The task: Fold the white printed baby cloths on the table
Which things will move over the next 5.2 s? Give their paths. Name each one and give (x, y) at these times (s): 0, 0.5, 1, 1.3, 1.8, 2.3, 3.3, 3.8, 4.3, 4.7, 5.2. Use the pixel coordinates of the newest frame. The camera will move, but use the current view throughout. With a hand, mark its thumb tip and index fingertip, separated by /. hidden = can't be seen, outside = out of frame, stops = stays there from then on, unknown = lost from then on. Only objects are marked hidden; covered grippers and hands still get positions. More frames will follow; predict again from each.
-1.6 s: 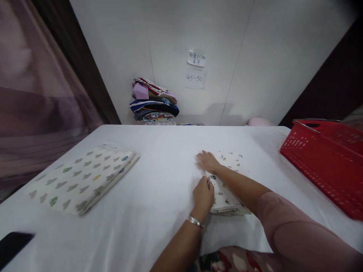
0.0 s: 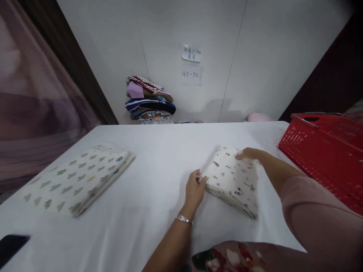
white folded cloth with small animal prints: (233, 178) (239, 179) (243, 194) (245, 197) (239, 191) (235, 190) (243, 194) (244, 195) (247, 201) (255, 209) (218, 161)
left hand: (204, 178)/(200, 171) (211, 182)/(204, 173) (209, 198)/(206, 187) (222, 190)/(216, 177) (225, 189)/(215, 177) (224, 178)/(212, 166) (223, 178)/(214, 167) (223, 178)/(214, 167) (223, 170)/(229, 154) (222, 181)/(222, 176) (202, 174)/(207, 171)

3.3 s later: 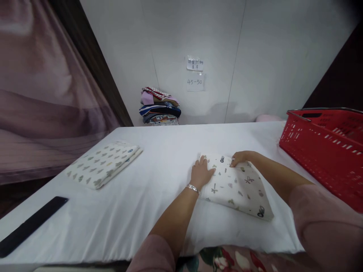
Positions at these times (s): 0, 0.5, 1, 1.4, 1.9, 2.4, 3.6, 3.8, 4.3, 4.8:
white folded cloth with small animal prints: (234, 185) (234, 185) (232, 187) (232, 189) (206, 151) (205, 166) stops
left hand: (214, 169)/(207, 159) (213, 169)/(207, 159) (213, 161)/(220, 147) (206, 165)/(207, 162) (191, 160)/(195, 159) (193, 189)/(197, 182) (201, 189)/(201, 186) (204, 187)/(202, 185) (207, 184)/(205, 186) (206, 186)/(205, 188)
right hand: (232, 168)/(232, 165) (234, 168)/(232, 164) (239, 169)/(236, 164) (242, 172)/(235, 165) (226, 155)/(222, 153) (230, 180)/(222, 175) (231, 183)/(224, 178) (230, 183)/(223, 178) (225, 180)/(221, 178) (226, 182)/(223, 181)

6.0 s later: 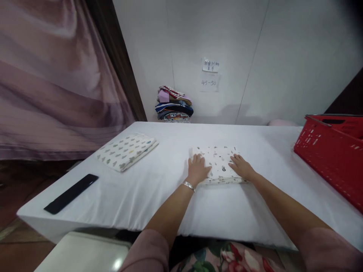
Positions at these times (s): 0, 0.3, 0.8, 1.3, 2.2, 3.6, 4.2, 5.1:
white folded cloth with small animal prints: (217, 164) (218, 164) (217, 165) (220, 164) (217, 172) (218, 173) (215, 177) (217, 175)
left hand: (212, 167)/(207, 160) (209, 169)/(204, 161) (209, 169)/(204, 161) (207, 168)/(203, 160) (193, 167)/(186, 161) (197, 179)/(199, 171) (200, 191)/(201, 181) (200, 180)/(201, 176)
right hand: (230, 164)/(229, 158) (228, 160)/(228, 155) (225, 155)/(227, 149) (236, 159)/(237, 153) (245, 189)/(245, 175) (202, 204)/(197, 181) (193, 158)/(193, 150) (199, 152)/(203, 150)

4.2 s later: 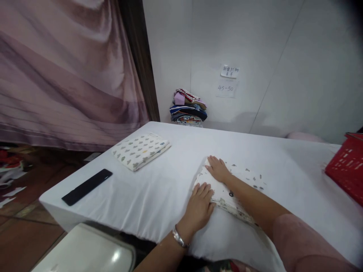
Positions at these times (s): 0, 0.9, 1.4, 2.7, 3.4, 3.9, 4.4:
white folded cloth with small animal prints: (231, 190) (234, 188) (238, 177) (236, 177) (236, 175) (238, 175) (240, 175)
left hand: (215, 204)/(215, 192) (214, 192)/(216, 187) (215, 169)/(216, 167) (216, 172)/(220, 173) (214, 173)/(217, 173) (208, 162)/(208, 164) (209, 160)/(206, 159)
right hand: (207, 165)/(207, 157) (213, 159)/(217, 158) (242, 158)/(246, 161) (236, 193)/(234, 197) (231, 202)/(226, 189) (227, 206)/(225, 189) (228, 207)/(223, 191)

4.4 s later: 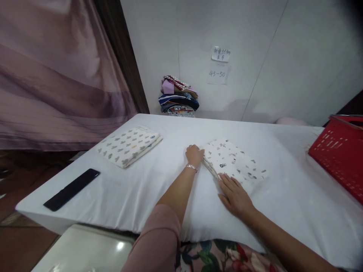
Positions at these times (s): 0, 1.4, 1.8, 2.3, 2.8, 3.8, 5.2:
white folded cloth with small animal prints: (233, 163) (233, 163) (234, 164) (232, 165) (227, 170) (226, 164) (232, 166)
left hand: (202, 150)/(199, 150) (199, 151)/(201, 145) (221, 158)/(213, 149) (217, 160)/(208, 151) (216, 160)/(207, 151) (217, 159)/(208, 150) (228, 187)/(230, 184)
right hand: (221, 194)/(217, 180) (226, 193)/(217, 180) (226, 193)/(216, 181) (229, 183)/(222, 173) (212, 144)/(214, 138) (240, 161)/(240, 154) (239, 193)/(235, 188)

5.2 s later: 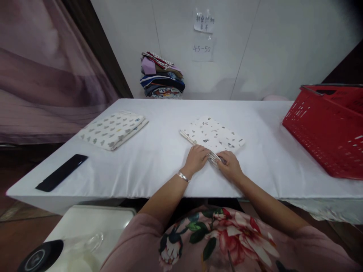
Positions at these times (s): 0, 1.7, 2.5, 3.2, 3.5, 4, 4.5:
left hand: (209, 156)/(211, 153) (192, 143)/(193, 143) (187, 131)/(182, 133) (182, 129)/(181, 129) (181, 130)/(181, 130) (199, 131)/(193, 126) (199, 132)/(193, 126)
right hand: (217, 159)/(214, 157) (216, 168)/(210, 160) (215, 169)/(208, 159) (215, 169)/(209, 156) (217, 168)/(208, 158) (216, 170)/(207, 159) (201, 147)/(199, 139)

